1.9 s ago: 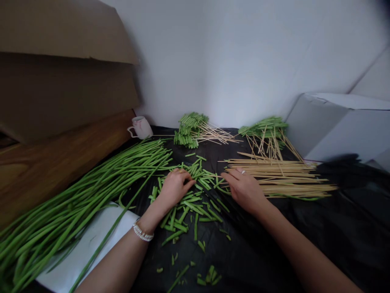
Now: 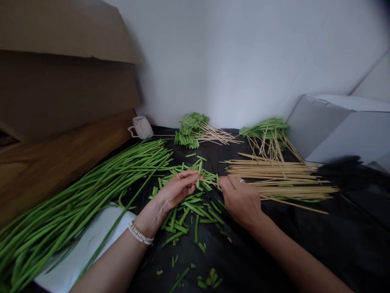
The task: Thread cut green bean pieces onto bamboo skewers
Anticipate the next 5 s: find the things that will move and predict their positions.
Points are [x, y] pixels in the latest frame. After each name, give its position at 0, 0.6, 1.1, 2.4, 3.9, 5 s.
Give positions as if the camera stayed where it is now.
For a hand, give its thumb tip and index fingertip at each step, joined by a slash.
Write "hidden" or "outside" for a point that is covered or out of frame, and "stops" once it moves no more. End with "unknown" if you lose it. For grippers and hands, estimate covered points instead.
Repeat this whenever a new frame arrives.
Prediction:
bamboo skewer: [256, 196] [253, 196] [253, 198] [251, 207] [246, 194] [243, 197]
cut green bean piece: [199, 176] [197, 174] [195, 177] [197, 183] [217, 179] [213, 183]
left hand: [200, 176]/[200, 173] [198, 173]/[198, 171] [198, 174]/[197, 172] [202, 178]/[200, 177] [180, 178]/[180, 179] [191, 171]/[191, 167]
right hand: [222, 185]/[220, 184] [227, 186]/[216, 176] [227, 188]/[216, 178] [221, 190]/[216, 189] [225, 184]/[220, 180] [222, 188]/[215, 185]

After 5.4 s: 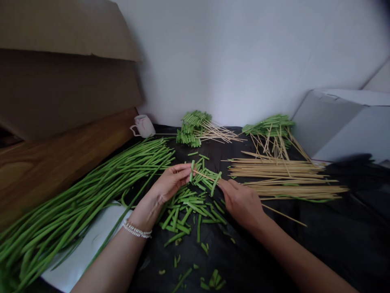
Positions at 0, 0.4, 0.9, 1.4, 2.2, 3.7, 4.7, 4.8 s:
cut green bean piece: [192, 171] [190, 169] [191, 171] [193, 171] [196, 175] [214, 180] stops
left hand: [194, 170]/[194, 166] [192, 169]/[192, 165] [194, 171]/[194, 167] [195, 169]/[195, 169] [199, 172]/[199, 173] [183, 183]/[185, 182] [194, 171]/[192, 168] [194, 171]/[192, 168]

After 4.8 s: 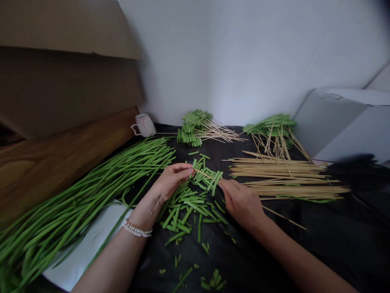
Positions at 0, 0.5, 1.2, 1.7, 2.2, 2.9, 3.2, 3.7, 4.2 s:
cut green bean piece: [193, 168] [193, 170] [194, 170] [198, 173] [212, 177] [214, 176] [213, 177] stops
cut green bean piece: hidden hidden hidden hidden hidden [192, 178] [190, 166] [192, 167] [193, 168]
left hand: [195, 171]/[192, 168] [196, 173]/[192, 169] [196, 171]/[195, 169] [200, 174]/[198, 173] [201, 173]/[202, 172] [201, 182]/[202, 180] [193, 168]/[191, 165] [193, 168]/[195, 165] [195, 169]/[196, 167]

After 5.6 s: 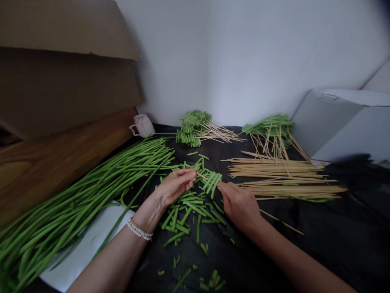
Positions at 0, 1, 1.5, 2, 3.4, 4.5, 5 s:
cut green bean piece: [196, 173] [197, 174] [208, 177] [209, 176] [208, 179] stops
cut green bean piece: hidden hidden hidden [188, 179] [193, 169] [195, 172] [196, 175]

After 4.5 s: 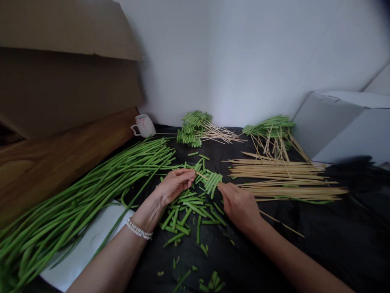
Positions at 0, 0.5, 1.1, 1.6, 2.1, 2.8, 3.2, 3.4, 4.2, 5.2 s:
cut green bean piece: [196, 172] [197, 175] [203, 180] [207, 177] [207, 177] [205, 178] [205, 179] [205, 180] [203, 180] [205, 177]
cut green bean piece: hidden hidden hidden hidden [181, 176] [191, 170] [192, 171] [195, 173] [201, 178] [204, 175]
left hand: [197, 174]/[196, 173] [198, 175]/[197, 175] [205, 183]/[203, 182] [181, 171]/[177, 177] [184, 180]/[184, 180] [193, 172]/[193, 169] [194, 173]/[194, 171] [197, 174]/[195, 171] [203, 180]/[200, 179] [190, 197]/[189, 195]

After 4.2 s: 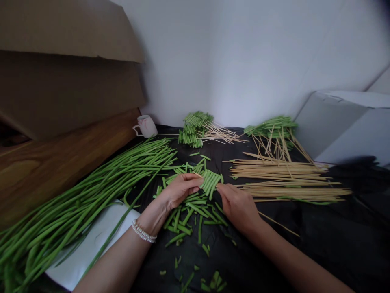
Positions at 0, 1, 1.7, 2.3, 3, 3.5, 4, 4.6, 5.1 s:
cut green bean piece: hidden [188, 195] [190, 168] [192, 170] [195, 170] [201, 176] stops
cut green bean piece: hidden hidden hidden hidden hidden hidden [179, 172] [190, 171] [193, 171]
left hand: [204, 181]/[202, 179] [192, 197]/[191, 195] [192, 169]/[191, 168] [193, 170]/[193, 168] [196, 171]/[195, 170] [203, 178]/[201, 177] [177, 174]/[178, 174] [192, 172]/[190, 170] [195, 171]/[195, 170]

